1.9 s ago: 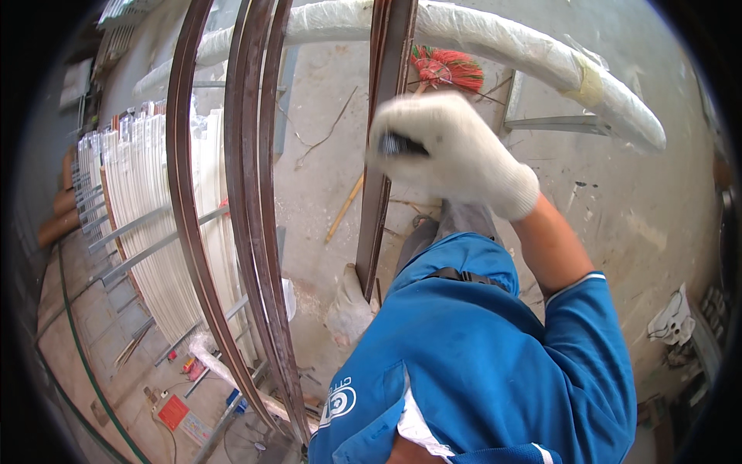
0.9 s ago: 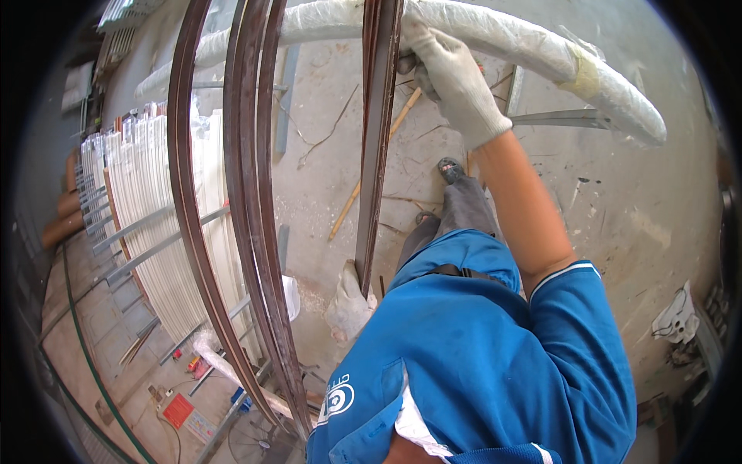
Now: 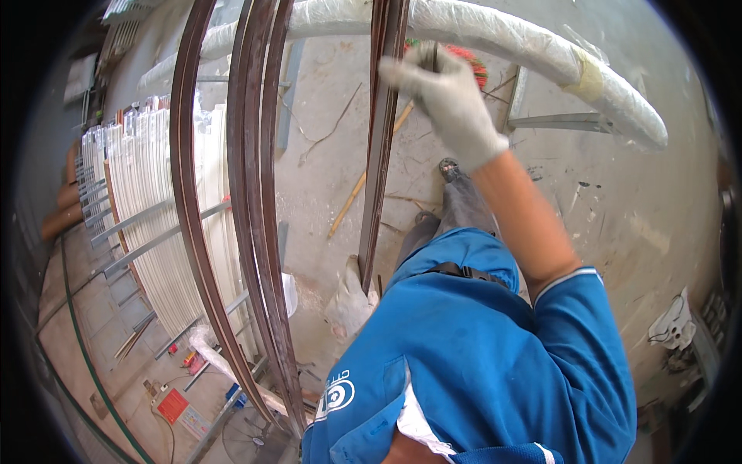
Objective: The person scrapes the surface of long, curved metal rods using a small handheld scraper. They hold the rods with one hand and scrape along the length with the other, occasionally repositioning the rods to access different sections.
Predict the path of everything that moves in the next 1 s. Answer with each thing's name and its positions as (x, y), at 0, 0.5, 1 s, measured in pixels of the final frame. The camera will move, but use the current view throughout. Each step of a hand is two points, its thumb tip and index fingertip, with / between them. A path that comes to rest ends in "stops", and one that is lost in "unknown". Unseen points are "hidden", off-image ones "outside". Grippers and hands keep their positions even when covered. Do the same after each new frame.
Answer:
small black scraper blade: (436, 56) (423, 121) (426, 128)
right hand: (379, 62)/(400, 70) (375, 136)/(394, 135) (391, 138)/(399, 126)

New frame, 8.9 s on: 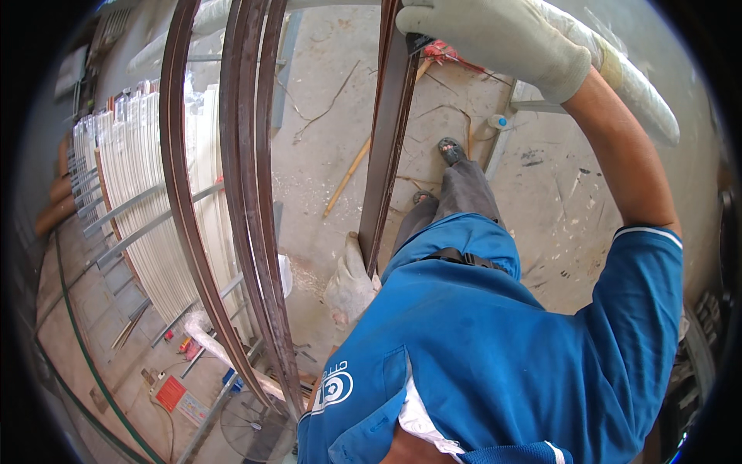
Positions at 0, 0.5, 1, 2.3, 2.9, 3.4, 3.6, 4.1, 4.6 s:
small black scraper blade: (417, 42) (425, 32) (432, 23) (425, 15) outside (418, 14) outside (427, 47) (431, 14)
right hand: (431, 32)/(417, 26) outside (445, 11)/(424, 9) (436, 17)/(413, 13) (428, 10)/(415, 8) (420, 15)/(412, 6) (425, 3)/(414, 1) (445, 21)/(446, 9) outside

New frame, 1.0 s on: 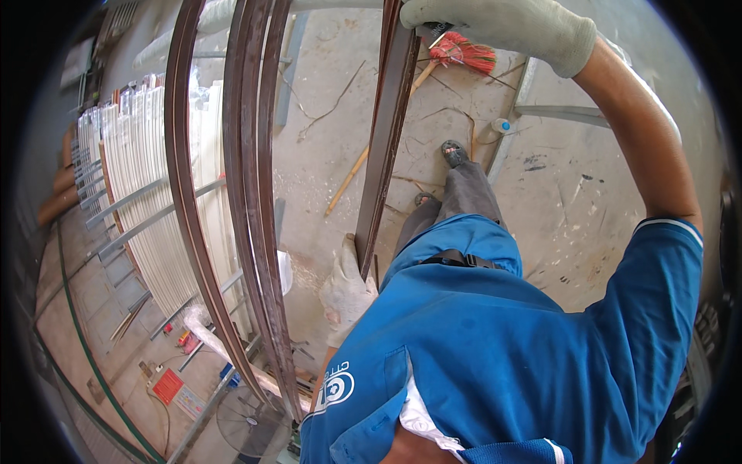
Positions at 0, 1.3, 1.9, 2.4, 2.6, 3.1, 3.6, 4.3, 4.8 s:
small black scraper blade: (434, 29) (427, 21) (435, 3) (420, 20) outside (428, 53) (433, 20) (424, 27) (429, 3)
right hand: (446, 18)/(425, 15) (437, 23)/(415, 19) (429, 16)/(417, 14) (422, 20)/(414, 12) (427, 10)/(416, 7) (446, 28)/(448, 15) outside (434, 15)/(426, 9) (426, 11)/(414, 10)

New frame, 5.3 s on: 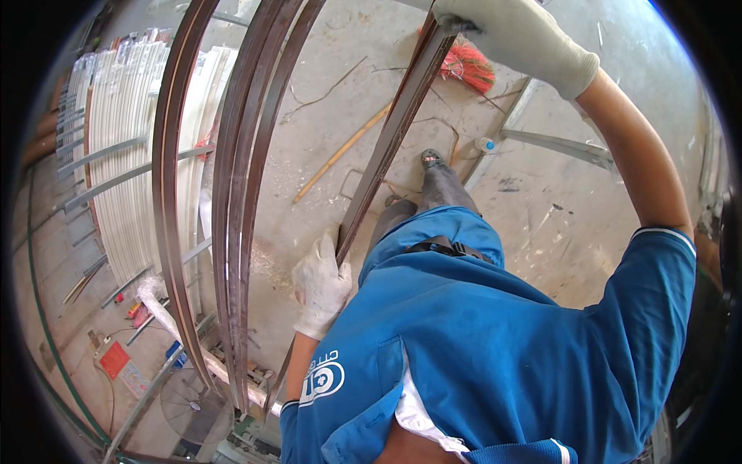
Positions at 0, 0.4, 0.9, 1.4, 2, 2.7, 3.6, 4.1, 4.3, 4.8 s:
small black scraper blade: (459, 24) (466, 20) (460, 59) (492, 55) (528, 52) (471, 62) (464, 33) (472, 11) (462, 26) (462, 50)
right hand: (462, 24)/(457, 19) (467, 22)/(456, 18) (464, 39)/(475, 28) outside (500, 49)/(488, 32) (476, 31)/(448, 18) (476, 31)/(464, 21) (469, 16)/(451, 13) (468, 19)/(460, 17) (471, 35)/(477, 25)

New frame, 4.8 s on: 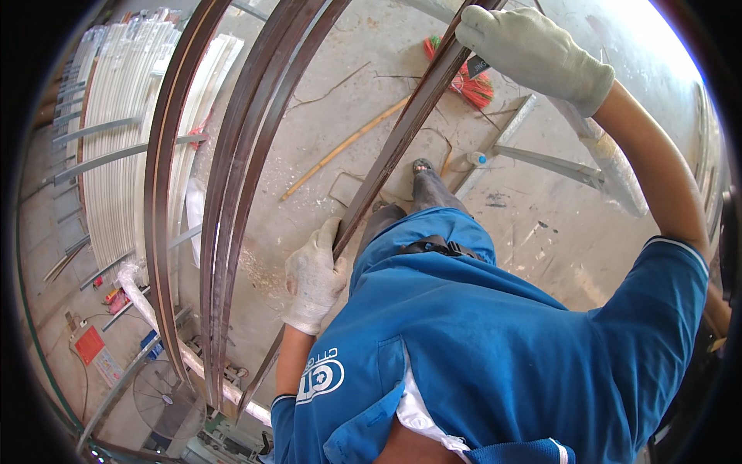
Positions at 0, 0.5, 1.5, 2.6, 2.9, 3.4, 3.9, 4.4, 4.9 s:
small black scraper blade: (477, 65) (519, 14) (499, 23) (542, 79) (527, 78) (523, 70) (507, 71) (507, 64) (489, 55)
long brown metal rod: (400, 139) (400, 141) (400, 136) (409, 127) stops
left hand: (341, 247)/(334, 219) (342, 247)/(333, 220) (342, 248)/(330, 223) (342, 262)/(323, 225) (351, 254)/(323, 221) (356, 252)/(326, 216) (352, 263)/(326, 230) (335, 262)/(321, 234) (338, 269)/(321, 234)
right hand: (487, 52)/(494, 44) (497, 10)/(496, 3) (491, 24)/(482, 17) (543, 55)/(520, 50) (512, 73)/(501, 75) (506, 58)/(504, 56) (495, 74)/(499, 42) (493, 66)/(492, 35) (489, 67)/(488, 42)

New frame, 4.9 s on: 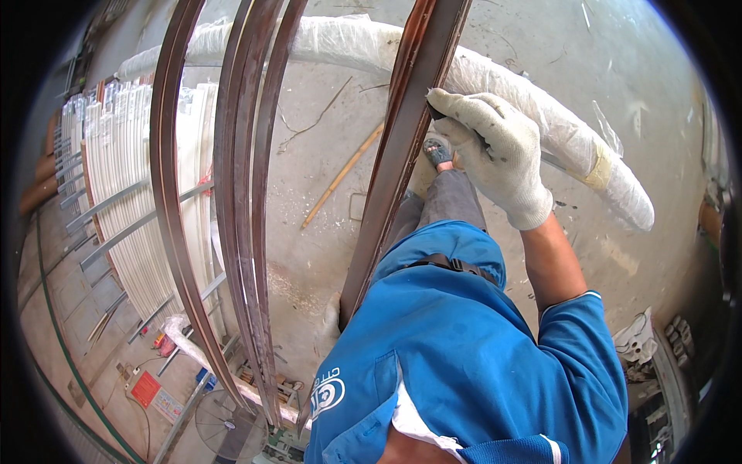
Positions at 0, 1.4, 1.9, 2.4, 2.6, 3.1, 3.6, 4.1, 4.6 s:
small black scraper blade: (441, 114) (474, 118) (458, 115) (451, 113) (447, 111) (456, 93) (459, 116) (514, 59) hidden
right hand: (445, 127)/(436, 99) (462, 124)/(447, 97) (465, 122)/(444, 99) (452, 123)/(438, 97) (452, 121)/(439, 100) (460, 102)/(447, 83) (444, 123)/(437, 96) (504, 59)/(506, 34) (490, 50)/(453, 27)

